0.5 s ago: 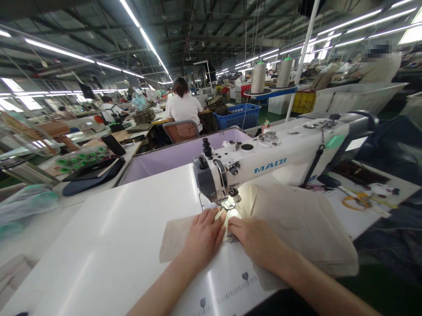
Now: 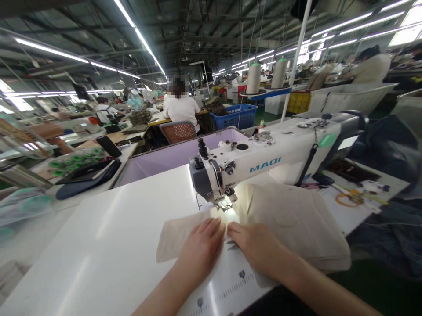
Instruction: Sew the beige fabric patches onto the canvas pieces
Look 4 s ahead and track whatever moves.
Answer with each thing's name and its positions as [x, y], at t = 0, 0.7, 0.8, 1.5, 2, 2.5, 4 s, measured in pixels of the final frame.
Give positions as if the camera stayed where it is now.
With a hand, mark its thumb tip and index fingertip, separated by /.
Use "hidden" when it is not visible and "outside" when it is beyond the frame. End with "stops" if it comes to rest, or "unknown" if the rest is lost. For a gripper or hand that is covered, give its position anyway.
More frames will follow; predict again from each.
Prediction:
beige fabric piece: [193, 235] [192, 224] [192, 220] [190, 212] [189, 213] [230, 264] [215, 228]
metal thread snips: [233, 244] [229, 234] [229, 231] [231, 238] [230, 238] [233, 245] [266, 250]
left hand: [221, 238]/[227, 226] [219, 235]/[227, 228] [218, 231]/[226, 224] [212, 220]/[218, 211] [213, 219]/[219, 211] [222, 241]/[227, 230] [230, 255]/[231, 232]
right hand: [237, 238]/[231, 242] [233, 228]/[228, 233] [232, 225]/[228, 230] [235, 233]/[228, 236] [233, 231]/[228, 236] [238, 239]/[232, 242] [265, 255]/[263, 250]

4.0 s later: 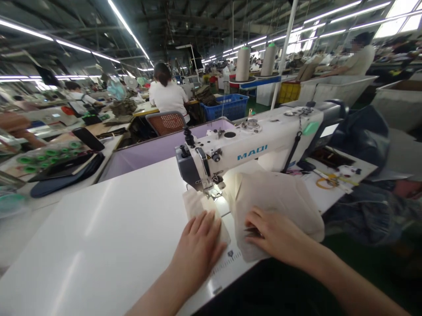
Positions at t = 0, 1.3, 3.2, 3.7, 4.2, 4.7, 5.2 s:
beige fabric piece: [204, 216] [167, 188] stops
beige fabric piece: [264, 215] [204, 246] [186, 239] [185, 237] [186, 237] [190, 243] [194, 239]
metal thread snips: [253, 232] [246, 283] hidden hidden hidden hidden [220, 231]
left hand: [219, 239]/[220, 218] [161, 284]/[185, 270] unknown
right hand: [251, 236]/[249, 232] [240, 302]/[222, 266] [214, 224]/[209, 227] [213, 220]/[208, 225] [214, 221]/[211, 226] [219, 228]/[215, 231] [225, 228]/[217, 231]

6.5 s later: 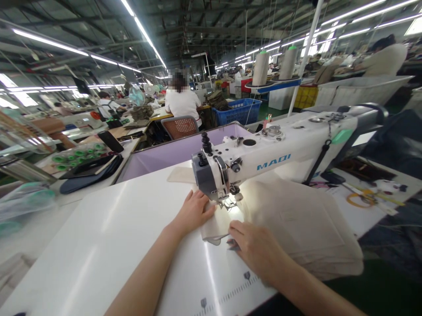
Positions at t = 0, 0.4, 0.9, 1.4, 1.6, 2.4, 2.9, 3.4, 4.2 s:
beige fabric piece: [215, 219] [215, 220] [213, 213] [212, 210] [212, 209] [211, 212] [191, 243] [193, 243] [192, 236]
metal thread snips: [234, 245] [234, 241] [232, 238] [233, 235] [234, 236] [233, 237] [233, 242] stops
left hand: [213, 206]/[213, 204] [213, 206]/[213, 206] [222, 238]/[232, 226] [217, 218]/[225, 211] [216, 217]/[223, 209] [214, 217]/[220, 205] [218, 227]/[226, 226] [220, 229]/[225, 216] [225, 244]/[232, 229]
right hand: [235, 245]/[232, 241] [234, 238]/[233, 239] [237, 232]/[233, 236] [236, 227]/[232, 231] [237, 231]/[233, 233] [236, 231]/[231, 232] [235, 238]/[227, 231] [235, 238]/[231, 235] [238, 237]/[233, 235]

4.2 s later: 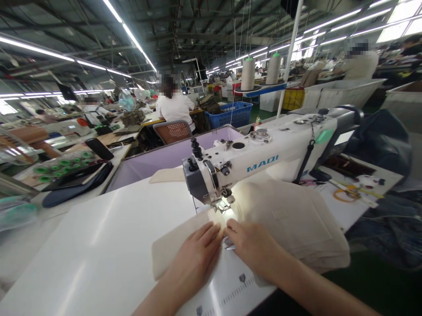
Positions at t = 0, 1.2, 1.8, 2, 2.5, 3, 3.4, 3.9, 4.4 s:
beige fabric piece: [186, 243] [179, 224] [178, 245] [177, 247] [201, 251] [189, 264] [188, 245] [189, 240] [187, 239]
metal thread snips: [229, 245] [227, 247] [235, 250] [235, 249] [243, 244] [236, 264] [231, 241] stops
left hand: [220, 248]/[227, 233] [212, 224]/[216, 212] [213, 252]/[215, 229] [202, 249]/[214, 234] [182, 241]/[175, 249] [205, 249]/[211, 238] [220, 232]/[220, 219] stops
right hand: [233, 240]/[228, 238] [232, 241]/[227, 240] [243, 248]/[234, 246] [243, 249]/[234, 246] [251, 244]/[231, 235] [240, 256]/[231, 259] [235, 239]/[231, 243] [234, 237]/[229, 240] [233, 237]/[228, 240]

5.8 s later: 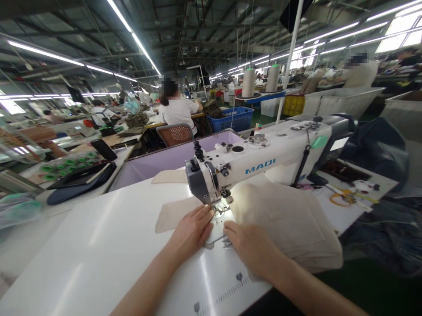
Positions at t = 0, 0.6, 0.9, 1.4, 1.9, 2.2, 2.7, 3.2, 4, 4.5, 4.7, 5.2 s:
beige fabric piece: [186, 215] [186, 215] [200, 259] [222, 269] [217, 243] [218, 241] [212, 231] [191, 205] [189, 200] stops
beige fabric piece: hidden hidden hidden hidden hidden hidden [275, 229] [271, 221] [201, 256] [191, 250] [190, 250] [193, 252]
metal thread snips: [228, 243] [229, 243] [230, 248] [232, 255] [227, 235] [226, 234] [268, 256] [267, 247] [250, 279] [234, 246] [230, 244] [229, 242]
left hand: [213, 224]/[218, 214] [211, 222]/[216, 212] [214, 233]/[215, 229] [216, 247]/[224, 236] [214, 233]/[217, 226] [215, 230]/[216, 224] [221, 259]/[219, 233] [210, 224]/[211, 224] [166, 279]/[177, 275] [165, 255]/[162, 270] [167, 256]/[163, 272] [167, 253]/[164, 268]
right hand: [234, 239]/[228, 241] [234, 238]/[229, 241] [234, 242]/[228, 244] [236, 247]/[230, 249] [230, 230]/[227, 235] [229, 228]/[227, 233] [264, 255]/[262, 251] [270, 251]/[260, 253] [243, 282]/[233, 287] [226, 248]/[223, 249] [225, 245]/[218, 245] [223, 242]/[217, 245]

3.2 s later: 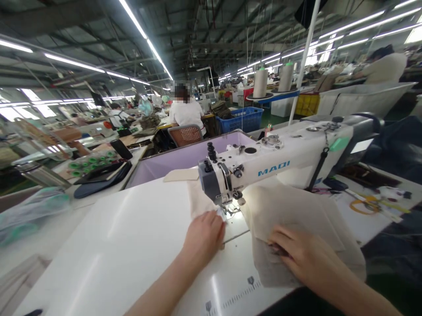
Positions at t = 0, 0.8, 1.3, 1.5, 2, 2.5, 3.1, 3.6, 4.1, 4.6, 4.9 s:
beige fabric piece: [284, 224] [212, 254] [202, 247] [202, 247] [204, 249] [204, 250] [205, 250] [206, 252] [206, 255] [212, 252] [214, 230]
metal thread snips: [279, 250] [261, 281] [244, 247] [240, 244] [239, 242] [238, 241] [239, 241] [241, 242] [241, 243] [236, 248] [238, 253]
left hand: [220, 223]/[222, 223] [179, 272]/[189, 270] [177, 250]/[175, 264] [180, 251]/[176, 266] [179, 248]/[176, 262] [179, 248]/[178, 260] [180, 246]/[178, 257] [178, 247]/[172, 260] [177, 249]/[170, 262] [179, 253]/[189, 247] [212, 223]/[211, 211]
right hand: [283, 254]/[271, 256] [254, 283]/[244, 287] [237, 248]/[234, 249] [235, 244]/[228, 244] [233, 241]/[227, 244] [234, 243]/[229, 243] [233, 241]/[229, 245] [234, 241]/[231, 248] [236, 243]/[232, 248] [240, 246]/[234, 248] [243, 249]/[237, 252]

